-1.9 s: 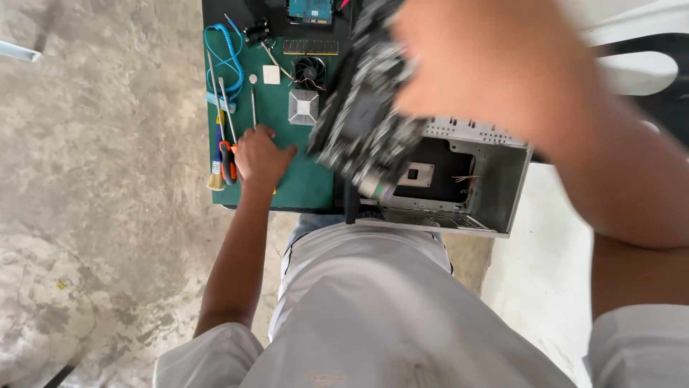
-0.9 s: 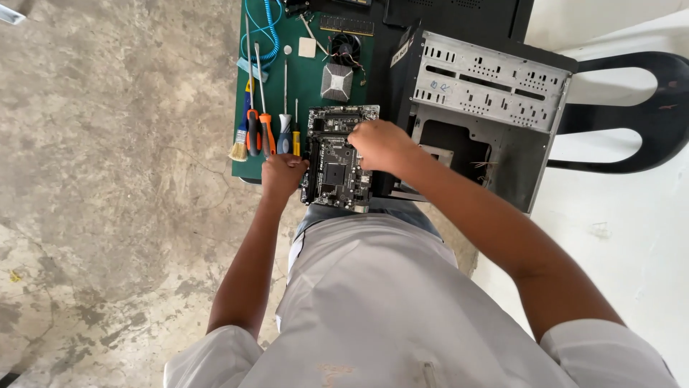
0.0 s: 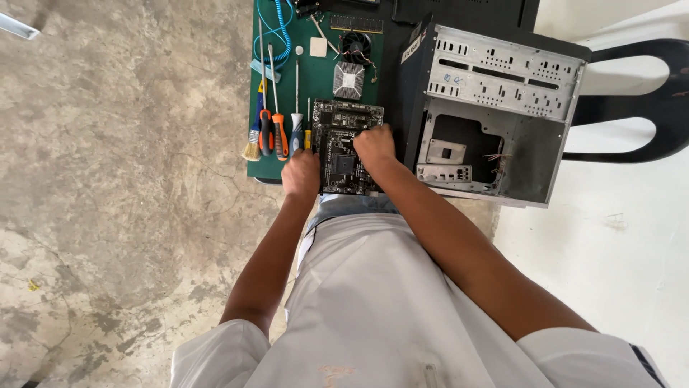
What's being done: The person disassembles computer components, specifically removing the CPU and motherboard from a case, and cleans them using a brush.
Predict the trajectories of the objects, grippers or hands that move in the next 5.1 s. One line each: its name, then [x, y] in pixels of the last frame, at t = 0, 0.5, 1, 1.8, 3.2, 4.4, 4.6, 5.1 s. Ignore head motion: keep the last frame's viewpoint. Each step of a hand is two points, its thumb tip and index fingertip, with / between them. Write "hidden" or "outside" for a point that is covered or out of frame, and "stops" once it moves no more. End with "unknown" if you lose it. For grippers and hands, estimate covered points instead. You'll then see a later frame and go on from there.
metal CPU backplate with square hole: [447, 153] [442, 151] [438, 149] [451, 158] [488, 158] [514, 173] [513, 169] [499, 189]
left hand: [315, 157]/[310, 160] [327, 168]/[323, 168] [409, 149]/[408, 151] [448, 141]/[451, 140] [518, 174]/[505, 150] [540, 197]/[532, 150] [541, 196]/[538, 142] [308, 76]/[297, 71]
right hand: [372, 142]/[369, 151] [437, 143]/[435, 143] [457, 174]/[458, 157] [469, 150]/[468, 150] [549, 169]/[522, 159] [553, 187]/[560, 181] [553, 177]/[558, 175] [524, 166]/[526, 167]

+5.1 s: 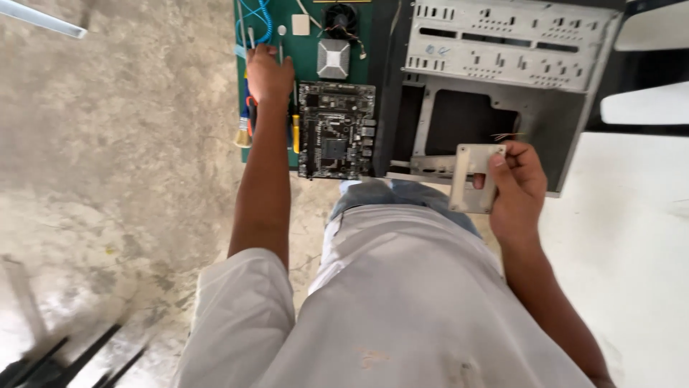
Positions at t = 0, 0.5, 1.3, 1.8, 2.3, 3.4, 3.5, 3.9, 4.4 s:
metal CPU backplate with square hole: [477, 179] [459, 180] [447, 171] [529, 216] [588, 200] [573, 245] [550, 248] [515, 220] [499, 225]
blue and yellow paintbrush: [244, 116] [242, 105] [273, 84] [575, 220] outside [599, 329] [667, 305] [562, 339] [613, 368]
left hand: [286, 58]/[275, 53] [243, 84]/[236, 75] [294, 115]/[286, 107] [502, 235]/[517, 199] [593, 191]/[611, 160] [534, 204]/[594, 224] [527, 204]/[583, 222] [499, 193]/[546, 184] [489, 214]/[519, 178]
right hand: [495, 155]/[498, 156] [477, 160]/[477, 155] [466, 146]/[464, 143] [549, 242]/[554, 201] outside/[688, 295] [581, 285]/[582, 309] [649, 272]/[626, 294] [515, 300]/[516, 304] [543, 306]/[546, 300]

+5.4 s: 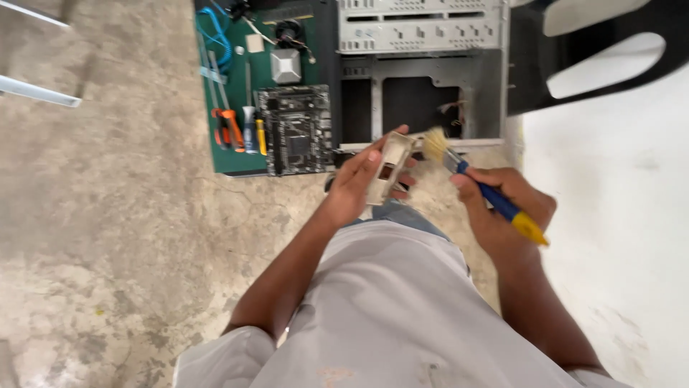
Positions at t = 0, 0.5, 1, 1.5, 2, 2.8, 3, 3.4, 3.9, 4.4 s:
metal CPU backplate with square hole: [389, 168] [396, 192] [387, 188] [392, 167] [412, 174] [403, 181] [398, 181] [392, 179] [359, 172] [339, 199]
blue and yellow paintbrush: [482, 186] [460, 218] [474, 212] [496, 198] [468, 209] [479, 180] [453, 180] [414, 196] [458, 165] [347, 194]
left hand: [378, 146]/[403, 130] [396, 167]/[412, 158] [374, 177]/[409, 164] [384, 178]/[387, 144] [390, 178]/[407, 153] [390, 176]/[405, 160] [384, 186]/[399, 161] [381, 193]/[397, 169] [368, 182]/[362, 158] [363, 185]/[355, 183]
right hand: [450, 180]/[465, 178] [441, 212]/[449, 208] [453, 208]/[461, 208] [473, 185]/[476, 191] [446, 192]/[453, 197] [458, 174]/[465, 170] [433, 178]/[438, 174] [393, 188]/[403, 198] [446, 166]/[444, 167] [366, 220]/[350, 205]

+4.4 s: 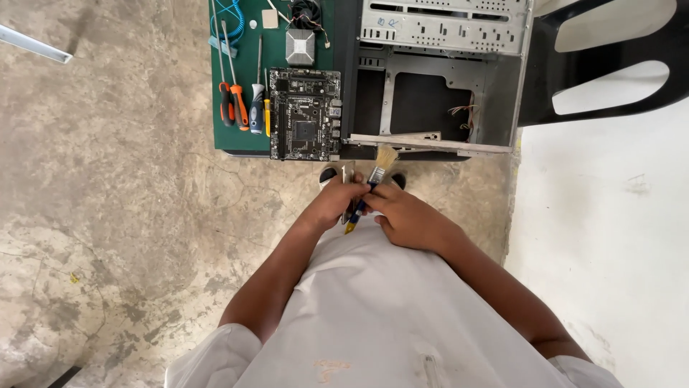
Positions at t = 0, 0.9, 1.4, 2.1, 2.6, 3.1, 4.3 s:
metal CPU backplate with square hole: [348, 194] [246, 130] [195, 98] [245, 24] outside outside outside
blue and yellow paintbrush: [368, 190] [208, 100] [227, 83] stops
left hand: [374, 183]/[365, 180] [215, 111]/[207, 104] [213, 107]/[204, 101] [264, 46]/[230, 29] [283, 17]/outside outside [308, 80]/[309, 73]
right hand: [376, 218]/[361, 201] [386, 215]/[385, 210] [388, 204]/[385, 197] [396, 196]/[390, 188] [389, 199]/[385, 190] [380, 202]/[377, 193] [447, 110]/[443, 107]

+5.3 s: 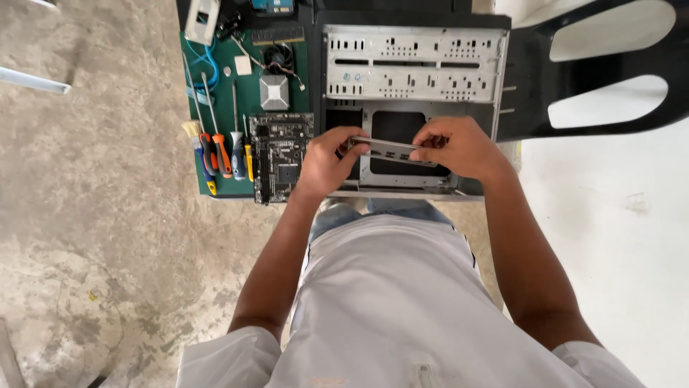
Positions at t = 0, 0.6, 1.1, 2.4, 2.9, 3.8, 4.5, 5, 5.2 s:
silver I/O shield plate: [392, 151] [443, 64] outside [250, 52] outside hidden hidden hidden hidden
left hand: [367, 144]/[364, 131] [331, 144]/[322, 132] [327, 156]/[318, 134] [250, 55]/[243, 55] outside [324, 161]/[298, 134] [378, 191]/[368, 182] [390, 161]/[378, 145] [395, 158]/[378, 146]
right hand: [412, 153]/[413, 145] [489, 59]/[487, 62] outside [397, 205]/[388, 197] [424, 214]/[409, 215] [423, 158]/[427, 148] [424, 192]/[427, 178] [445, 161]/[442, 142] [443, 162]/[443, 139]

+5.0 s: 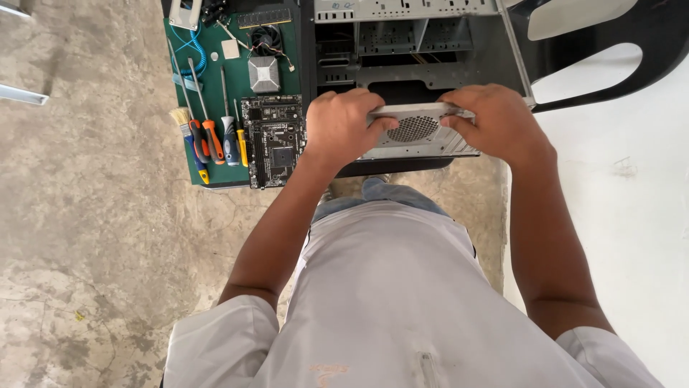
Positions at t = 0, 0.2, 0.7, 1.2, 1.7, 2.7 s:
open metal computer case: [415, 67] [414, 67] [432, 57] [432, 54] [457, 53] [384, 69]
left hand: [393, 121]/[380, 106] [397, 117]/[380, 106] [413, 57]/[387, 63] [409, 51]/[384, 62] [365, 78]/[354, 89] [274, 136]/[272, 139]
right hand: [447, 119]/[442, 100] [445, 119]/[444, 94] [570, 66]/[555, 63] [497, 94]/[505, 75] [527, 71]/outside [418, 147]/[454, 79]

